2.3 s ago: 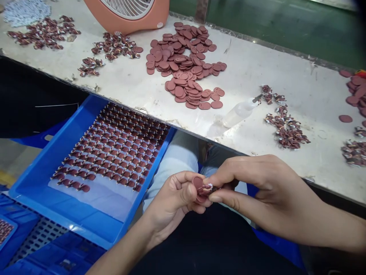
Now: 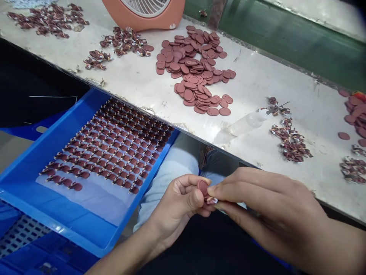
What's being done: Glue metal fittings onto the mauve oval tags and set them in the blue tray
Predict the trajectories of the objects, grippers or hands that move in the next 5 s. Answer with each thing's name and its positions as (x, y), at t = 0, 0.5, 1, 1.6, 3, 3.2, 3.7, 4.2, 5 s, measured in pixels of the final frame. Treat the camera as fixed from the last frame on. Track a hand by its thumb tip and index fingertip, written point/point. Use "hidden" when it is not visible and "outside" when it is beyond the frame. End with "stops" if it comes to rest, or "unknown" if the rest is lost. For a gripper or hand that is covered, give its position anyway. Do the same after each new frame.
mauve oval tag: (203, 190) (207, 192) (201, 193) (178, 179) (146, 152) (131, 153) (75, 185) (86, 182) (87, 181)
small metal fitting: (212, 200) (215, 204) (210, 205) (181, 182) (137, 161) (120, 161) (67, 186) (79, 182) (80, 180)
left hand: (205, 193)/(205, 196) (209, 195)/(207, 200) (202, 194)/(203, 195) (171, 176)/(186, 175) (148, 158)/(150, 164) (136, 157)/(141, 162) (80, 187)/(79, 186) (91, 181)/(86, 181) (116, 149)/(109, 139)
right hand: (221, 202)/(211, 200) (226, 207)/(218, 213) (220, 204)/(208, 204) (196, 188)/(180, 177) (157, 164)/(150, 158) (151, 174)/(144, 165) (181, 177)/(176, 174) (185, 178)/(179, 173) (245, 147)/(281, 125)

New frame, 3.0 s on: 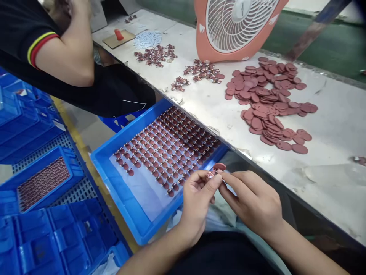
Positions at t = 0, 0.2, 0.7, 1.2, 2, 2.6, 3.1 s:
mauve oval tag: (219, 168) (202, 164) (138, 170) (142, 170) (145, 170) stops
small metal fitting: (213, 174) (196, 168) (134, 170) (138, 168) (142, 168) (145, 167) (145, 167)
translucent glue bottle: (349, 173) (349, 173) (349, 173) (349, 173) (349, 173) (349, 176) outside
mauve oval tag: hidden hidden hidden hidden hidden (267, 166) (296, 222)
left hand: (220, 174)/(215, 178) (203, 168)/(201, 172) (137, 172)/(136, 171) (142, 170)/(138, 168) (179, 153)/(176, 144) (263, 170)/(266, 167) (277, 211)/(295, 219)
right hand: (220, 181)/(218, 174) (214, 188)/(213, 179) (237, 202)/(234, 197) (239, 203)/(237, 197) (339, 199)/outside (330, 181)/(341, 170) (293, 227)/(333, 236)

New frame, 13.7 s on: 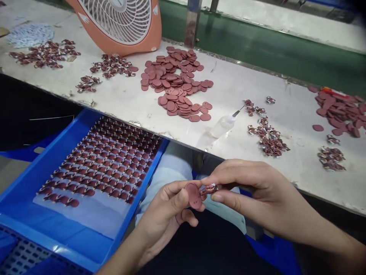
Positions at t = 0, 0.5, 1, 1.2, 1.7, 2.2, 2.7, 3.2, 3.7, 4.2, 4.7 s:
mauve oval tag: (194, 196) (194, 197) (192, 196) (191, 197) (190, 195) (185, 190) (187, 195) (186, 191) (179, 196) (174, 191) (178, 184)
small metal fitting: (209, 189) (202, 193) (200, 196) (199, 198) (197, 198) (191, 195) (198, 208) (197, 203) (186, 202) (176, 190) (183, 189)
left hand: (189, 190)/(201, 190) (191, 190)/(199, 205) (191, 190)/(197, 206) (191, 190)/(197, 203) (191, 188)/(199, 192) (189, 185)/(196, 188) (189, 194)/(196, 192) (188, 190)/(195, 190) (182, 190)/(193, 190) (175, 182)/(186, 186) (172, 176)/(193, 177)
right hand: (212, 196)/(199, 189) (207, 200)/(199, 197) (206, 203)/(195, 203) (207, 203)/(195, 203) (205, 201)/(192, 202) (200, 195)/(193, 198) (206, 209)/(196, 210) (203, 205)/(188, 203) (198, 213)/(186, 202) (194, 195)/(182, 185) (194, 189)/(185, 184)

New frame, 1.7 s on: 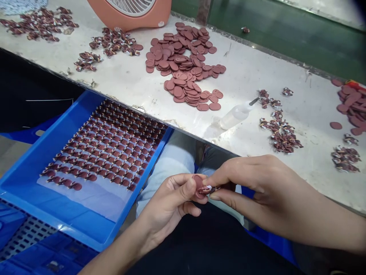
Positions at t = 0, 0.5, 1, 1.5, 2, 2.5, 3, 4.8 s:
mauve oval tag: (198, 186) (194, 182) (197, 187) (196, 183) (191, 186) (186, 180) (191, 173) (79, 194)
small metal fitting: (208, 189) (202, 187) (210, 201) (209, 197) (199, 193) (190, 179) (198, 177) (70, 196)
left hand: (198, 179)/(205, 183) (196, 176)/(203, 180) (198, 186)/(204, 184) (196, 181)/(203, 181) (190, 180)/(200, 181) (181, 171)/(192, 177) (178, 165)/(199, 168) (81, 192)/(74, 191)
right hand: (214, 193)/(201, 194) (208, 187)/(201, 190) (216, 202)/(204, 202) (212, 197)/(196, 194) (206, 205)/(194, 193) (203, 187)/(190, 175) (203, 181)/(194, 174) unknown

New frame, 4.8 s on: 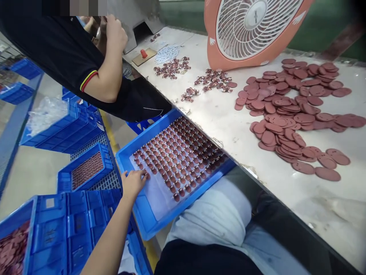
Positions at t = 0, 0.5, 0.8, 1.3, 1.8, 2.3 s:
mauve oval tag: (147, 176) (146, 177) (148, 178) (154, 181) stops
small metal fitting: (143, 176) (143, 174) (146, 175) (152, 178) stops
mauve oval tag: hidden hidden hidden (313, 166) (339, 273) outside
left hand: (148, 176)/(145, 173) (148, 177)/(145, 174) (160, 167)/(157, 162) (315, 207)/(315, 170) outside/(322, 258) outside

